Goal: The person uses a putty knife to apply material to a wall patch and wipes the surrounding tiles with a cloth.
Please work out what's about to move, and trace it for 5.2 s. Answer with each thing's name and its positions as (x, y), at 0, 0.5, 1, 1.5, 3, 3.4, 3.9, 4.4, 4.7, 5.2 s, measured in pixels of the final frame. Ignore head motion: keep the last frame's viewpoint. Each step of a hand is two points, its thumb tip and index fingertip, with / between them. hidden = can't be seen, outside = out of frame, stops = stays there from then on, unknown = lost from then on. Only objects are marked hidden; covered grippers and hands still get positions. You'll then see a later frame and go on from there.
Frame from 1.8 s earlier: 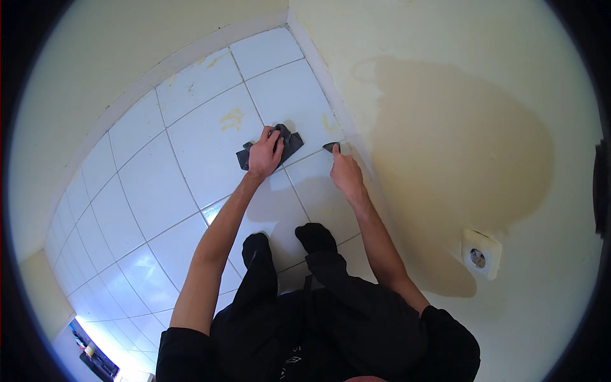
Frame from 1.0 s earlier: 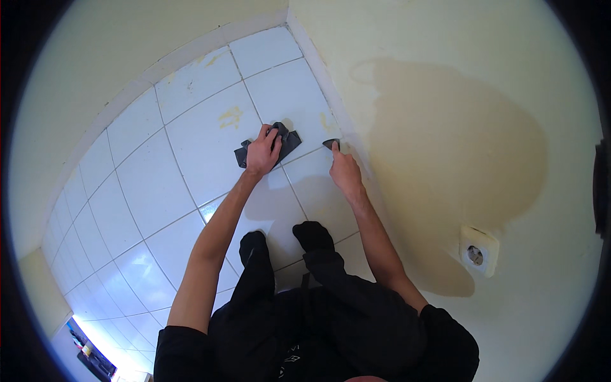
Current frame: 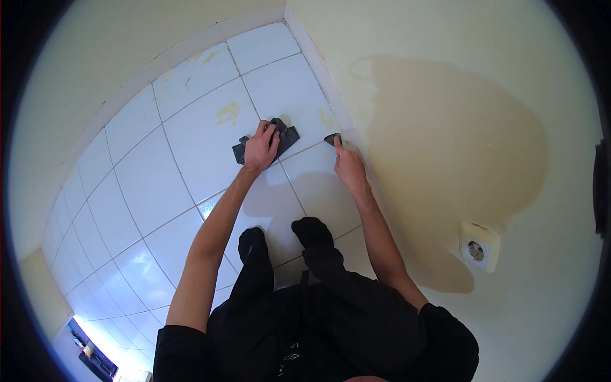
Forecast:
metal putty knife: (335, 141) (331, 140) (328, 138) (326, 137) (328, 139) (325, 141) (323, 137) stops
right hand: (339, 156)/(337, 138) (337, 154)/(334, 139) (333, 158)/(333, 138) (331, 156)/(330, 138) (329, 156)/(333, 137) (325, 158)/(330, 138) (321, 156)/(328, 137) (321, 153)/(326, 136) stops

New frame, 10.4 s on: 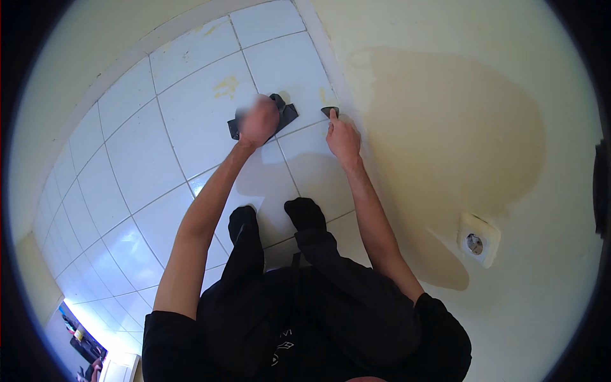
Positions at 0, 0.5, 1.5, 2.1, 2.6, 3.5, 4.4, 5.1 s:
dark grey cloth: (277, 114) (271, 117) (272, 116) (273, 115) (304, 118) (305, 121) (262, 114) (262, 113)
metal putty knife: (331, 114) (328, 118) (326, 113) (329, 123) (320, 168) (312, 178) (327, 118) (326, 115)
left hand: (276, 112)/(273, 104) (275, 112)/(273, 104) (275, 111)/(272, 104) (286, 113)/(286, 105) (321, 148)/(327, 147) (317, 148)/(327, 145) (276, 120)/(279, 106) (276, 120)/(278, 106)
right hand: (331, 126)/(333, 112) (328, 129)/(330, 115) (328, 124)/(329, 113) (330, 137)/(332, 124) (327, 173)/(321, 165) (323, 185)/(315, 178) (327, 131)/(327, 118) (327, 127)/(327, 114)

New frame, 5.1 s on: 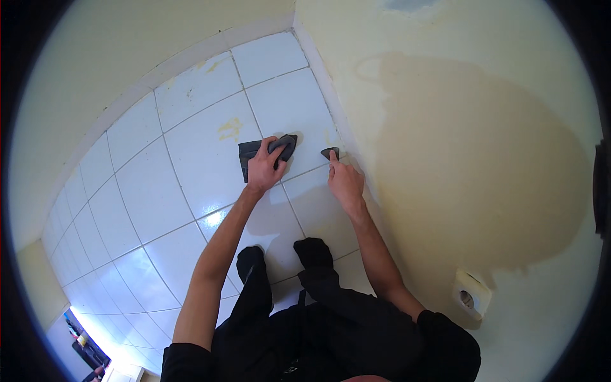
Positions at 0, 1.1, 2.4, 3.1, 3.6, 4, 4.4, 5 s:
dark grey cloth: (267, 154) (267, 177) (264, 167) stops
metal putty knife: (331, 155) (295, 173) (322, 171) (335, 159) (330, 154) stops
left hand: (281, 161)/(284, 146) (267, 164)/(283, 159) (268, 159)/(274, 147) (275, 171)/(281, 158) stops
right hand: (332, 167)/(332, 153) (307, 176)/(308, 195) (333, 186)/(331, 179) (339, 178)/(336, 160) (331, 171)/(332, 154) (330, 168)/(330, 152) (328, 165)/(328, 151) (331, 163)/(331, 152)

